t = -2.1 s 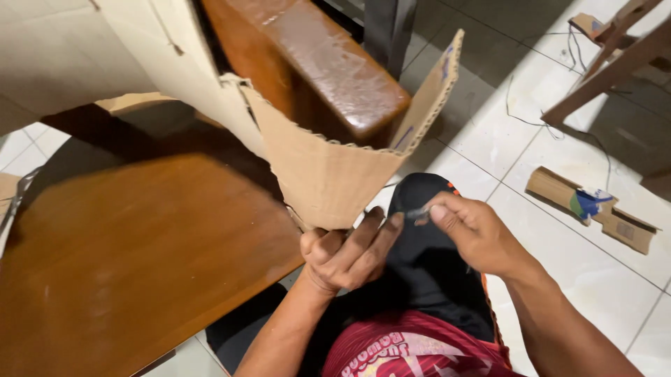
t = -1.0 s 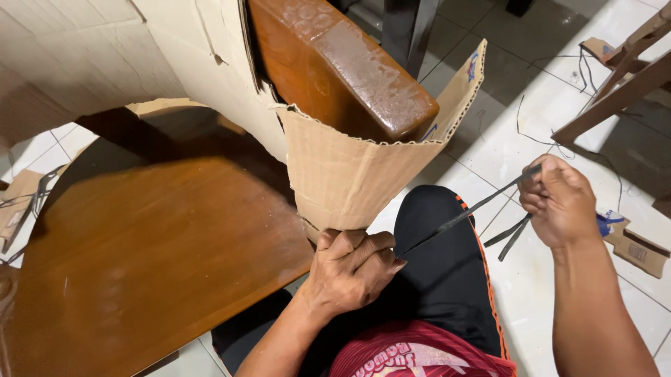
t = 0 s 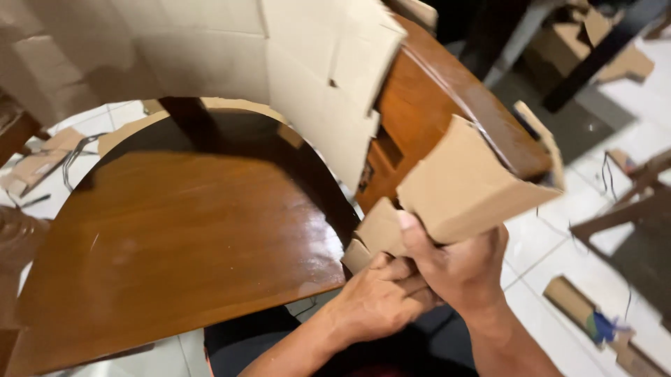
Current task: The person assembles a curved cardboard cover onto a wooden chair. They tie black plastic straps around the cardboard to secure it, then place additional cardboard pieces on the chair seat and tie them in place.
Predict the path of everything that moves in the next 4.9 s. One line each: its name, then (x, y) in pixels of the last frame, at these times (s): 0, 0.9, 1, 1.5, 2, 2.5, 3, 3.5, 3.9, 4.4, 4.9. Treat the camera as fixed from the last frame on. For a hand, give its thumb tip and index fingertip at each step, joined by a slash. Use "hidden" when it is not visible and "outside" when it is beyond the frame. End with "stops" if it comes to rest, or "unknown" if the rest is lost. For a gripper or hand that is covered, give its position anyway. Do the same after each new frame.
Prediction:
black plastic strap: (435, 250) (354, 195) (363, 179) (387, 151) (385, 146) (406, 150) (402, 154) (411, 147) (418, 141) (427, 134) (431, 149)
folded brown cardboard piece: (451, 204) (464, 191) (462, 191) (463, 192) (465, 194) (465, 192) (469, 190) (465, 196) (437, 202) (382, 212) (386, 214)
left hand: (428, 301)/(440, 294) (358, 199)/(365, 178) (359, 191)/(352, 171) (382, 163)/(383, 149) (381, 166)/(374, 151) (389, 186)/(399, 148) (386, 167)/(385, 160) (396, 181)/(403, 159) (444, 254)/(389, 171) (419, 239)/(382, 159) (420, 240)/(385, 168)
right hand: (411, 217)/(426, 215) (427, 203)/(453, 185) (427, 204)/(455, 183) (426, 207)/(457, 181) (427, 208)/(455, 186) (426, 208)/(462, 183) (428, 206)/(471, 182) (424, 213)/(479, 185) (390, 230)/(412, 211) (396, 262)/(391, 176) (420, 152)/(401, 163)

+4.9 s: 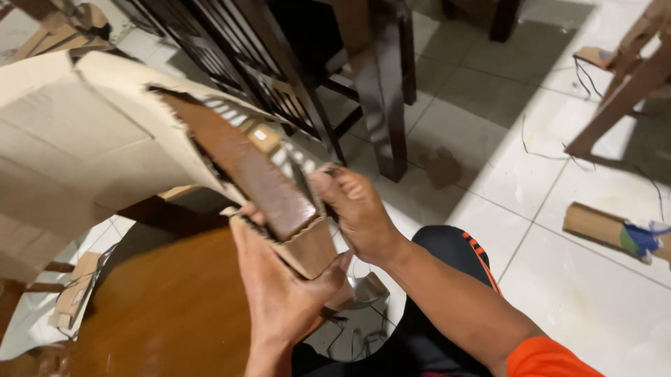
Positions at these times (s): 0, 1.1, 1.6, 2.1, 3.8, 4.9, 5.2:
black plastic strap: (329, 173) (273, 240) (339, 254) (358, 257) (389, 248) (362, 253) (359, 252)
folded brown cardboard piece: (306, 249) (313, 216) (318, 212) (325, 219) (315, 230) (290, 240) (284, 242)
left hand: (347, 262)/(293, 206) (321, 283)/(247, 213) unknown
right hand: (319, 181)/(307, 195) (336, 259)/(308, 247) (343, 256)/(312, 235) (336, 256)/(330, 268) (357, 287)/(366, 287) (402, 247)/(385, 245) (380, 282)/(374, 281)

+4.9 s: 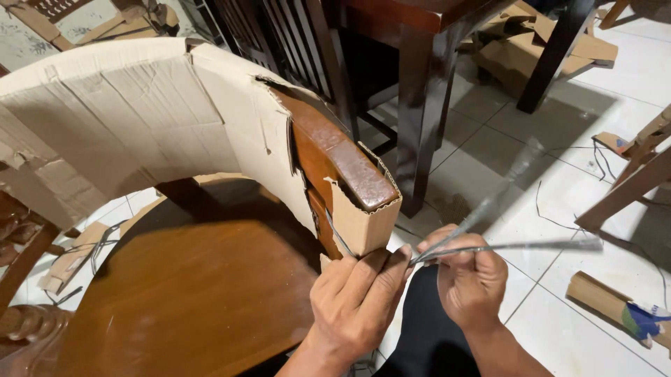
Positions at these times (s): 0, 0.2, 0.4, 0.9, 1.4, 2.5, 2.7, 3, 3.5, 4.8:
black plastic strap: (421, 257) (419, 255) (419, 251) (409, 267) (395, 262) (392, 264) (391, 267) (397, 269) (392, 262) (393, 249)
left hand: (399, 259)/(405, 249) (394, 258)/(401, 243) (396, 264)/(403, 239) (409, 272)/(413, 259) (403, 268)/(399, 266) (381, 279)/(364, 279) (385, 275)/(386, 272) (401, 276)/(389, 270) (401, 282)/(392, 290) (449, 295)/(427, 283)
right hand: (457, 258)/(439, 255) (435, 286)/(423, 287) (422, 291)/(411, 294) (418, 280)/(421, 237) (394, 269)/(401, 251) (405, 274)/(409, 274) (409, 270)/(409, 272) (409, 266)/(414, 272) (408, 268)/(411, 266) (424, 226)/(417, 226)

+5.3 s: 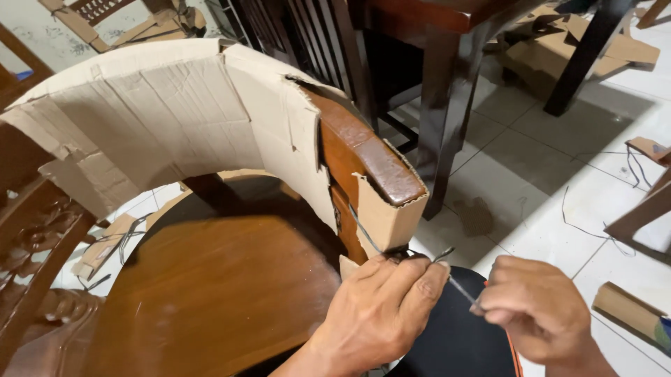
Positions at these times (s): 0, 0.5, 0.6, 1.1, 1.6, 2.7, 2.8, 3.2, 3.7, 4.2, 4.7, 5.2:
black plastic strap: (435, 262) (426, 268) (426, 266) (408, 267) (408, 259) (387, 253) (389, 253) (381, 255) (396, 258) (400, 259) (402, 261) (405, 289)
left hand: (435, 285)/(443, 261) (429, 286)/(436, 269) (428, 287)/(435, 269) (412, 277)/(405, 267) (412, 275)/(400, 268) (408, 283)/(414, 283) (407, 284)/(413, 286) (398, 282)/(384, 303) (400, 277)/(397, 282) (406, 278)/(402, 277) (396, 274)/(399, 279) (379, 308)/(374, 302)
right hand: (475, 306)/(480, 312) (433, 269)/(428, 263) (434, 261)/(431, 263) (414, 275)/(422, 260) (421, 263)/(427, 254) (412, 274)/(414, 263) (411, 268)/(413, 264) (418, 266)/(407, 258) (419, 271)/(417, 273) (420, 277)/(424, 280) (424, 276)/(424, 275) (448, 254)/(442, 252)

